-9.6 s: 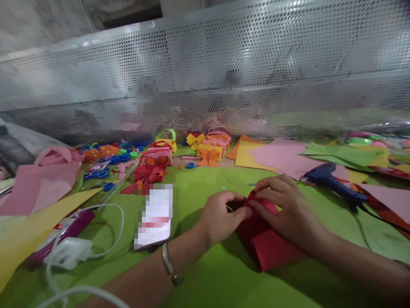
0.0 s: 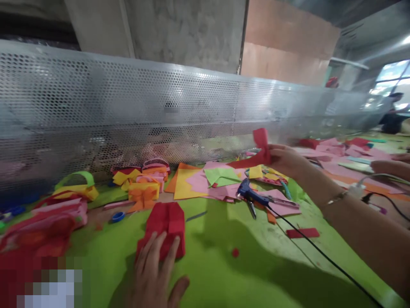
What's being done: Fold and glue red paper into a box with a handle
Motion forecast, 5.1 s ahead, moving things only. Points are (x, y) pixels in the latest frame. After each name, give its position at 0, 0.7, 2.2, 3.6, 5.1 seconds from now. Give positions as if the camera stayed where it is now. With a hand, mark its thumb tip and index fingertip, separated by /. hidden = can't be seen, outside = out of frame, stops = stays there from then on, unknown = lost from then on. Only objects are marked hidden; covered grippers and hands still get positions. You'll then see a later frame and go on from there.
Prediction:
long red paper strip: (258, 152) (246, 306) outside outside outside
left hand: (177, 269)/(176, 240) (190, 301)/(199, 305) outside outside outside
right hand: (251, 150)/(248, 150) (276, 210)/(248, 215) outside outside outside/(288, 299)

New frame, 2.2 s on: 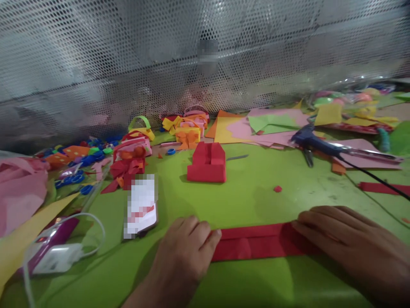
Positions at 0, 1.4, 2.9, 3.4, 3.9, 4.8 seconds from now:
long red paper strip: (253, 242) (256, 242) (250, 241) (244, 250) (245, 250) (252, 259)
left hand: (211, 236)/(219, 232) (223, 251)/(214, 242) (246, 276)/(231, 224) (261, 277)/(228, 238) (198, 253)/(181, 228) (225, 253)/(221, 246)
right hand: (321, 235)/(292, 229) (329, 253)/(292, 233) (334, 274)/(328, 223) unknown

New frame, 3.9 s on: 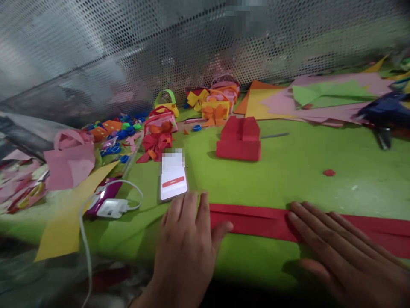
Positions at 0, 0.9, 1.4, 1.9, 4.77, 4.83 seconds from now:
long red paper strip: (282, 224) (287, 234) (289, 223) (297, 222) (262, 214) (264, 215)
left hand: (232, 218)/(210, 196) (255, 224)/(250, 218) (248, 210)/(250, 218) (256, 221)/(257, 228) unknown
right hand: (297, 260)/(290, 216) (329, 213)/(336, 221) (359, 212)/(335, 213) (389, 225)/(339, 211) (334, 241)/(310, 199) (360, 234)/(335, 195)

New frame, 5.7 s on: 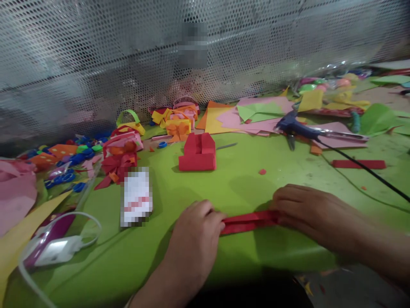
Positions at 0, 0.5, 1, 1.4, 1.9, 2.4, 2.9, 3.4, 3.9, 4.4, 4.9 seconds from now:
long red paper strip: (243, 223) (250, 217) (256, 219) (257, 218) (246, 226) (246, 228) (246, 226) (234, 214) (235, 212) (228, 201) (234, 202)
left hand: (218, 222)/(224, 223) (244, 212)/(241, 217) (240, 220)/(248, 225) (250, 235)/(252, 222) (218, 267)/(202, 229) (203, 228)/(205, 215) (234, 227)/(235, 229) (201, 219)/(199, 231) (204, 223)/(205, 228) (201, 208)/(199, 219) (218, 208)/(217, 206)
right hand: (277, 212)/(271, 216) (275, 203)/(274, 212) (312, 206)/(292, 209) (313, 216)/(291, 212) (312, 241)/(282, 219) (302, 229)/(275, 214) (280, 210)/(274, 221) (290, 192)/(284, 198) (282, 185)/(282, 189) (273, 172)/(275, 178) (255, 189)/(256, 197)

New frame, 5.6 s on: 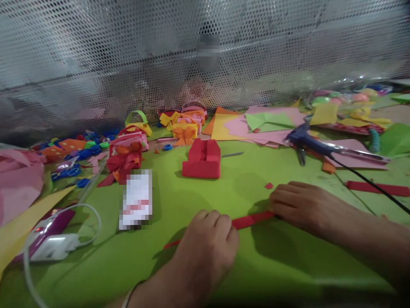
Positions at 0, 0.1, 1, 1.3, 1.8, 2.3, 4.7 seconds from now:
long red paper strip: (240, 223) (240, 224) (235, 222) (235, 220) (229, 225) (246, 223) (237, 217)
left hand: (225, 227)/(227, 237) (225, 232)/(229, 238) (281, 263)/(251, 218) (261, 244)/(256, 217) (289, 277)/(250, 215) (265, 249)/(257, 227) (236, 271)/(227, 215)

